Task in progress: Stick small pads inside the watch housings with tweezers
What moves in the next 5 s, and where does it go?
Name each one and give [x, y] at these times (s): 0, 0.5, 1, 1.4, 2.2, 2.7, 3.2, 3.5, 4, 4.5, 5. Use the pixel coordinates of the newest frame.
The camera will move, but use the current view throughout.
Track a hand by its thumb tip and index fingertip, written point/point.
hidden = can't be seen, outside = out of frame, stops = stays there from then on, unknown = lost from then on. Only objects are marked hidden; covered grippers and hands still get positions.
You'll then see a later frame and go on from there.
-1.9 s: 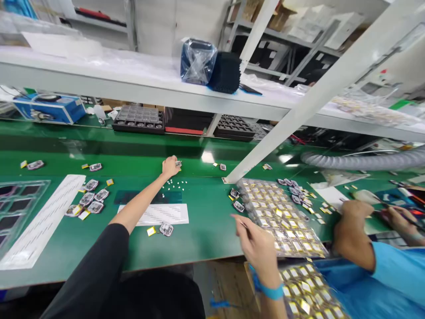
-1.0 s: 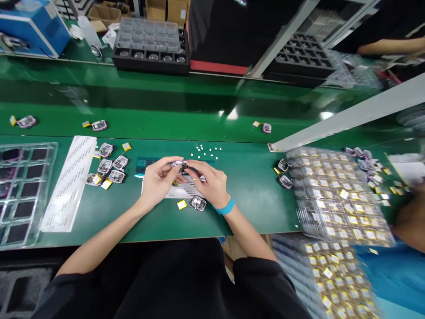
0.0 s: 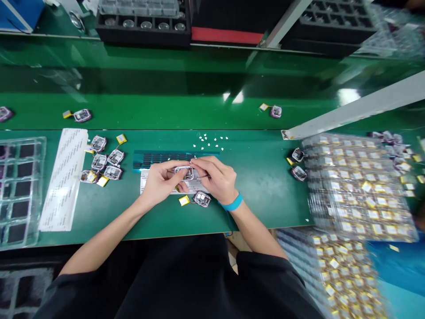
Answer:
metal tweezers: [201, 176] [202, 174] [194, 185] [201, 172] [250, 187] [251, 188] [249, 185] [235, 183] [233, 183] [236, 171] [217, 162]
purple watch housing with yellow battery: [185, 172] [183, 173] [182, 175] [182, 175] [198, 185] [199, 185] [200, 189] [201, 189] [200, 189] [194, 174] [193, 170]
left hand: [191, 171]/[193, 165] [192, 172]/[188, 166] [187, 176]/[181, 173] [185, 174]/[178, 176] [197, 186]/[203, 183] [198, 186]/[203, 182] [205, 195]/[209, 184] [206, 199]/[209, 181] [204, 197]/[208, 180] [194, 178]/[200, 171] [191, 171]/[198, 166]
right hand: [196, 166]/[187, 162] [201, 163]/[185, 156] [198, 174]/[183, 168] [188, 171]/[183, 168] [247, 180]/[236, 187] [258, 184]/[243, 186] [245, 179]/[228, 184] [230, 177]/[218, 186] [228, 177]/[216, 184] [229, 173]/[219, 169] [216, 162]/[207, 161]

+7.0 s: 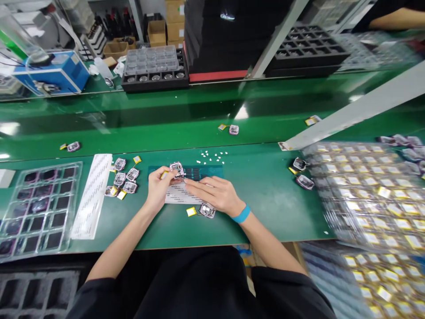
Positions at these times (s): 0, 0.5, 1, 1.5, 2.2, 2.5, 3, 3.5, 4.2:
metal tweezers: [199, 186] [199, 186] [202, 188] [199, 190] [211, 185] [216, 179] [247, 181] [210, 176] [203, 182]
purple watch housing with yellow battery: [177, 169] [173, 169] [177, 172] [174, 171] [177, 159] [172, 154] [164, 146] stops
purple watch housing with yellow battery: [234, 129] [234, 129] [234, 129] [234, 129] [234, 129] [234, 129] [241, 130] [241, 197] [198, 178]
left hand: [181, 169]/[174, 175] [183, 168]/[175, 171] [184, 168]/[176, 172] [183, 169]/[176, 171] [177, 159]/[170, 152] [178, 134]/[178, 132] [222, 124]/[218, 119] [204, 170]/[204, 166] [192, 175]/[188, 172]
right hand: [197, 189]/[184, 189] [197, 190]/[183, 184] [196, 187]/[186, 179] [197, 188]/[183, 185] [207, 181]/[200, 174] [212, 178]/[205, 172] [241, 176]/[234, 167] [204, 173]/[201, 170] [197, 179]/[195, 173]

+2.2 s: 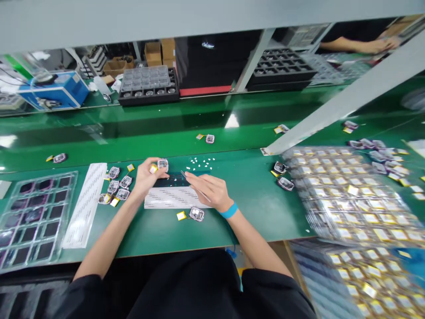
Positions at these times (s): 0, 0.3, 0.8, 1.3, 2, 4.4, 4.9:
metal tweezers: [197, 187] [201, 182] [224, 181] [197, 179] [192, 186] hidden hidden
purple watch housing with yellow battery: [163, 164] [148, 160] [124, 154] stops
purple watch housing with yellow battery: [210, 139] [210, 139] [205, 138] [190, 175] [179, 179] hidden hidden
left hand: [168, 165]/[162, 159] [170, 142]/[170, 140] [208, 132]/[206, 128] [192, 174]/[192, 170] [181, 179]/[178, 176] unknown
right hand: [194, 184]/[185, 177] [197, 181]/[190, 175] [220, 177]/[212, 170] [192, 177]/[189, 174] [186, 183]/[184, 177] unknown

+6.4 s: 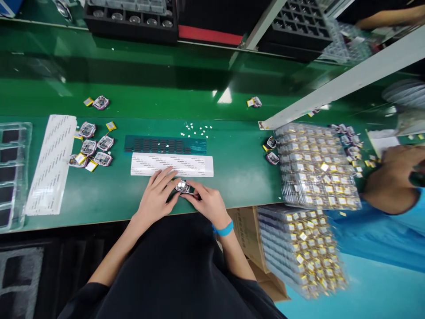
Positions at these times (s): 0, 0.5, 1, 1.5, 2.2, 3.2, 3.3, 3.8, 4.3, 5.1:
metal tweezers: [193, 194] [226, 160] [228, 158] [226, 155] [234, 141] [208, 142] [209, 142] [208, 144] [208, 146] [207, 147]
purple watch housing with yellow battery: [185, 188] [185, 194] [196, 181] [195, 177] [190, 160] [181, 156] stops
left hand: [179, 190]/[183, 181] [187, 191]/[188, 192] [195, 179]/[203, 166] [195, 176]/[201, 165] [192, 161]/[189, 159] [183, 166]/[190, 149] [183, 166]/[190, 149] [182, 163]/[188, 149] stops
right hand: [187, 192]/[185, 182] [225, 153]/[215, 158] [224, 153]/[214, 158] [223, 151]/[212, 156] [232, 139]/[221, 143] [197, 138]/[191, 149] [198, 138]/[192, 148] [199, 139]/[192, 148] [199, 140]/[192, 148] [198, 142]/[190, 152]

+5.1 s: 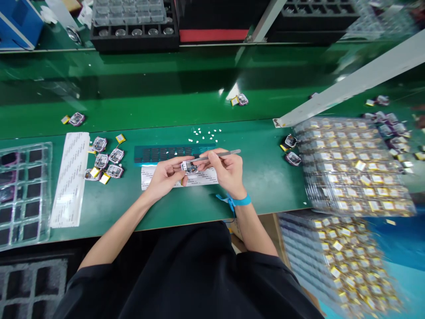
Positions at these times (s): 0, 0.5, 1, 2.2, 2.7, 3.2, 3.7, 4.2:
metal tweezers: [217, 156] [217, 157] [234, 157] [221, 156] [216, 152] [209, 153] [195, 174] [196, 174]
purple watch housing with yellow battery: [189, 167] [189, 167] [192, 168] [204, 174] [193, 167] [166, 140] [166, 147] [170, 151]
left hand: [190, 172]/[196, 159] [190, 171]/[196, 161] [194, 170]/[197, 165] [206, 172]/[209, 172] [193, 166]/[196, 166] [169, 140]/[173, 139] [168, 147]/[161, 152] [171, 152]/[164, 157]
right hand: [207, 151]/[199, 161] [207, 152]/[199, 159] [230, 152]/[216, 157] [221, 155]/[211, 154] [213, 152]/[204, 148] [203, 151]/[192, 144] [189, 171]/[177, 170] [194, 172]/[178, 169]

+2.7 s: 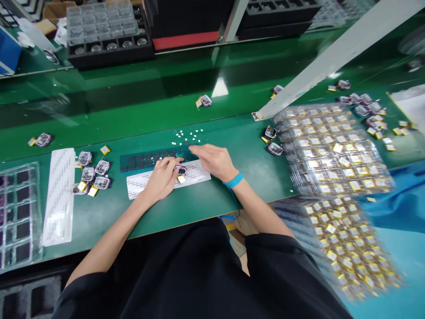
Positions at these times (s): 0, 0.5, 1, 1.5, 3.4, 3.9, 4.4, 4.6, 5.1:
metal tweezers: [198, 152] [187, 155] [178, 176] [176, 177] hidden hidden [204, 121] [196, 122] [204, 115]
purple watch housing with yellow battery: [180, 169] [144, 147] [138, 151] [139, 154] [109, 165] [101, 167] [118, 172] [116, 160] [97, 138]
left hand: [177, 169]/[182, 169] [150, 147]/[154, 146] [149, 154]/[143, 159] [152, 158]/[147, 164] [151, 143]/[154, 154] [144, 145]/[138, 147] [156, 151]/[155, 154] [139, 146]/[144, 147] [172, 109]/[167, 101]
right hand: [195, 153]/[186, 150] [181, 154]/[169, 149] [172, 174]/[161, 175] [175, 176]/[159, 175] unknown

